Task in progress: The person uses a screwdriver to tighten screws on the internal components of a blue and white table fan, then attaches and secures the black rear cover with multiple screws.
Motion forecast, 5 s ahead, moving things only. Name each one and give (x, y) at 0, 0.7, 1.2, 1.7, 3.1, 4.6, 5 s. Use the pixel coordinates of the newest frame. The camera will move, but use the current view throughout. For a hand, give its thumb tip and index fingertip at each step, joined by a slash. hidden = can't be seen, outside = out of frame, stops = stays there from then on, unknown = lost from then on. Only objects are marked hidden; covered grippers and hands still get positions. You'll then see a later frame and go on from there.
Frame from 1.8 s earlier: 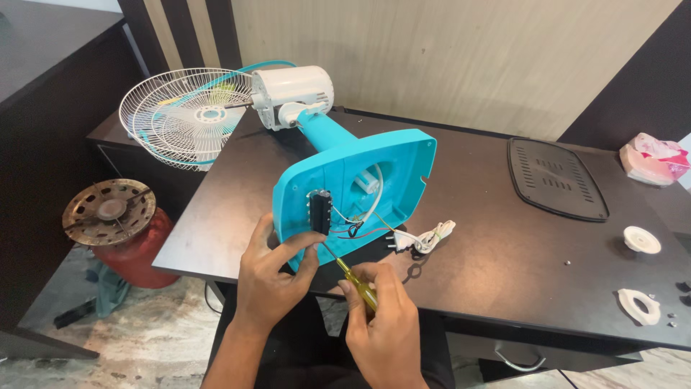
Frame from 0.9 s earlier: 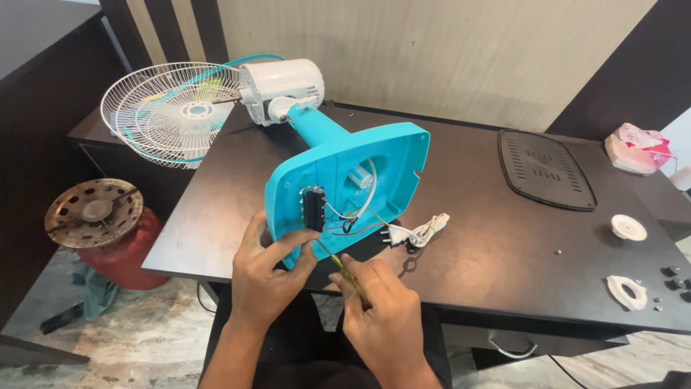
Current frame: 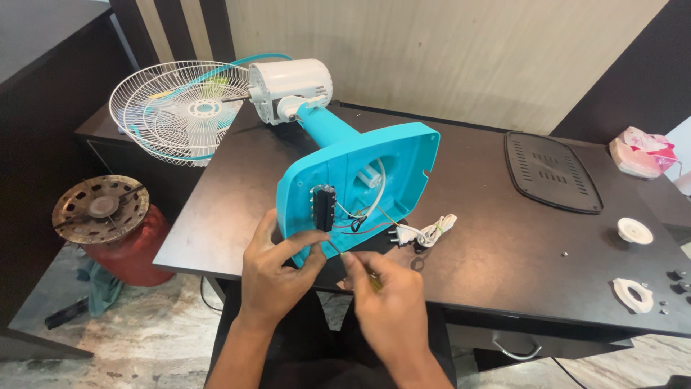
yellow-handled screwdriver: (365, 274) (365, 273) (363, 274) (363, 269) (436, 296) (447, 188) (407, 197)
blue and white table fan body: (349, 173) (349, 172) (350, 173) (349, 174) (349, 170) (370, 164) (366, 167)
left hand: (321, 247)/(324, 233) (320, 246)/(323, 234) (321, 250)/(320, 240) (320, 250)/(321, 242) (337, 221)/(314, 203) (358, 154)/(329, 148) (356, 175)/(337, 160)
right hand: (348, 262)/(346, 260) (344, 264)/(343, 256) (341, 267)/(349, 258) (348, 254)/(344, 270) (443, 301)/(434, 284) (431, 193)/(425, 185) (388, 193)/(388, 199)

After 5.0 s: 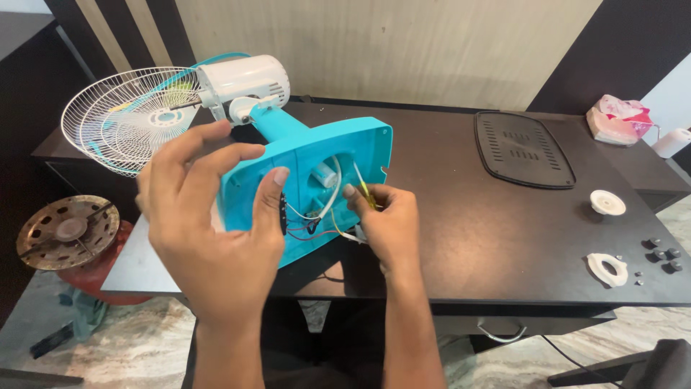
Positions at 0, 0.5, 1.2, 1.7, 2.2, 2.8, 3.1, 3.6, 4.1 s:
yellow-handled screwdriver: (366, 191) (416, 215) (424, 200) (403, 194) (417, 198) (340, 209) (335, 208) (354, 214) (366, 215)
blue and white table fan body: (302, 168) (270, 178) stops
bundled white power cord with plug: (358, 233) (382, 231) (408, 192) (388, 187) (387, 203) stops
white cylindrical capacitor: (325, 175) (325, 175) (325, 175) (325, 175) (325, 175) (325, 175) (325, 175) (318, 204) (326, 199)
left hand: (283, 179)/(253, 166) (210, 161)/(184, 153) (293, 207)/(277, 196) (260, 185)/(239, 181) (293, 223)/(278, 212) (313, 215)/(308, 213) (307, 211)/(307, 208) (298, 212)/(295, 206) (302, 201)/(299, 202)
right hand: (345, 190)/(347, 196) (398, 222)/(391, 203) (402, 198)/(400, 183) (383, 189)/(390, 172) (397, 192)/(391, 188) (323, 203)/(315, 212) (312, 201)/(309, 223) (326, 223)/(324, 228) (333, 223)/(329, 220)

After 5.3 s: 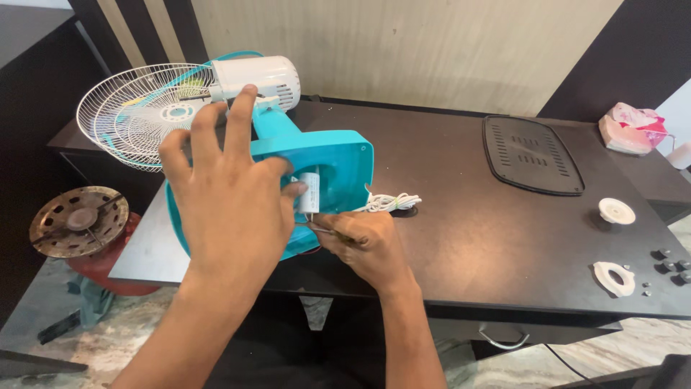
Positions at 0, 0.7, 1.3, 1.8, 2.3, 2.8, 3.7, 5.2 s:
yellow-handled screwdriver: (343, 236) (358, 216) (360, 213) (355, 223) (365, 212) (363, 213) (357, 204) (373, 217)
blue and white table fan body: (289, 158) (286, 162) (276, 171) stops
white cylindrical capacitor: (310, 192) (314, 200) (314, 200) (314, 210) (317, 199) (303, 209) (307, 192) (317, 198)
left hand: (298, 192)/(279, 174) (295, 202)/(289, 193) (297, 200)/(317, 193) (322, 198)/(305, 200) (299, 225)/(294, 208) (308, 216)/(305, 192) (289, 209)/(279, 184) (298, 215)/(285, 199)
right hand: (314, 234)/(317, 223) (323, 213)/(319, 191) (328, 207)/(308, 198) (324, 217)/(311, 194) (337, 203)/(316, 196) (331, 205)/(309, 196) (327, 193)/(312, 188) (334, 209)/(329, 187)

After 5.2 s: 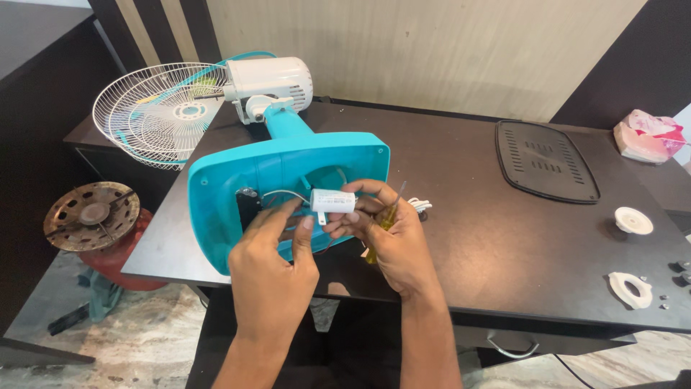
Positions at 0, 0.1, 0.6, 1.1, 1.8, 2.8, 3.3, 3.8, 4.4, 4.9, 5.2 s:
yellow-handled screwdriver: (385, 220) (386, 220) (378, 214) (368, 201) (367, 204) (375, 210) (367, 224) (344, 219) (346, 218) (341, 217) (339, 215)
white cylindrical capacitor: (333, 201) (332, 202) (325, 200) (318, 197) (321, 195) (315, 194) (315, 190) (302, 200) stops
left hand: (311, 217)/(298, 200) (311, 217)/(296, 198) (311, 225)/(301, 218) (306, 210)/(301, 182) (312, 215)/(301, 188) (298, 197)/(292, 195) (300, 196)/(289, 195) (284, 199)/(282, 193) (284, 200)/(279, 197) (287, 191)/(281, 189) (288, 191)/(280, 190)
right hand: (347, 211)/(342, 189) (346, 210)/(340, 189) (343, 204)/(332, 189) (337, 193)/(325, 200) (335, 193)/(322, 198) (335, 195)/(338, 202) (327, 197)/(325, 190) (309, 195)/(307, 191) (309, 195)/(308, 184) (310, 195)/(305, 187) (305, 194)/(303, 190)

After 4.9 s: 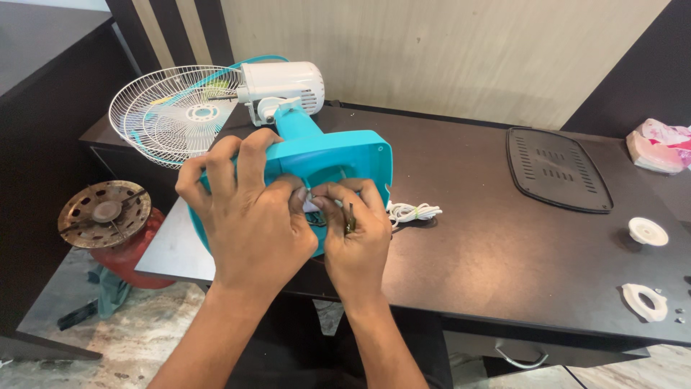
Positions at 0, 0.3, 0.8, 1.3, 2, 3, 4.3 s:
yellow-handled screwdriver: (350, 221) (349, 220) (350, 214) (349, 214) (353, 213) (355, 228) (362, 202)
left hand: (297, 195)/(291, 193) (298, 196)/(291, 194) (298, 200)/(292, 197) (302, 204)/(298, 196) (286, 204)/(298, 190) (296, 204)/(294, 201) (311, 213)/(303, 191)
right hand: (320, 199)/(315, 192) (315, 198)/(313, 195) (316, 196)/(320, 192) (316, 197)/(319, 198) (315, 197)/(319, 189) (320, 197)/(319, 189) (313, 191)/(329, 175)

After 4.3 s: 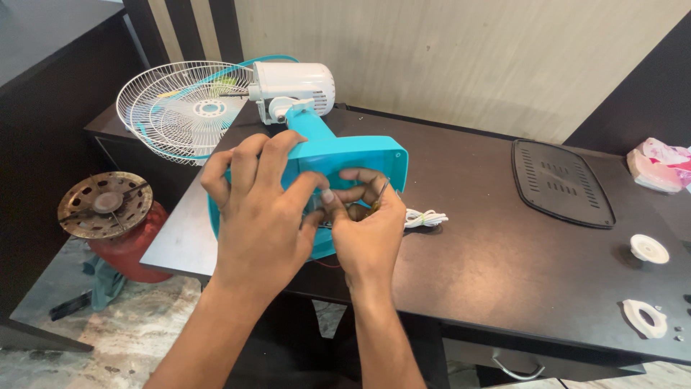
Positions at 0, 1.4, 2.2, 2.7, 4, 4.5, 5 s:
yellow-handled screwdriver: (374, 205) (392, 211) (369, 238) (369, 240) (360, 240) (359, 239) (363, 232)
white cylindrical capacitor: (321, 201) (333, 198) stops
right hand: (326, 192)/(342, 176) (376, 226)/(395, 183) (350, 228)/(360, 215) (351, 226)/(361, 214) (342, 229)/(352, 209) (339, 229)/(346, 213) (342, 222)/(351, 207)

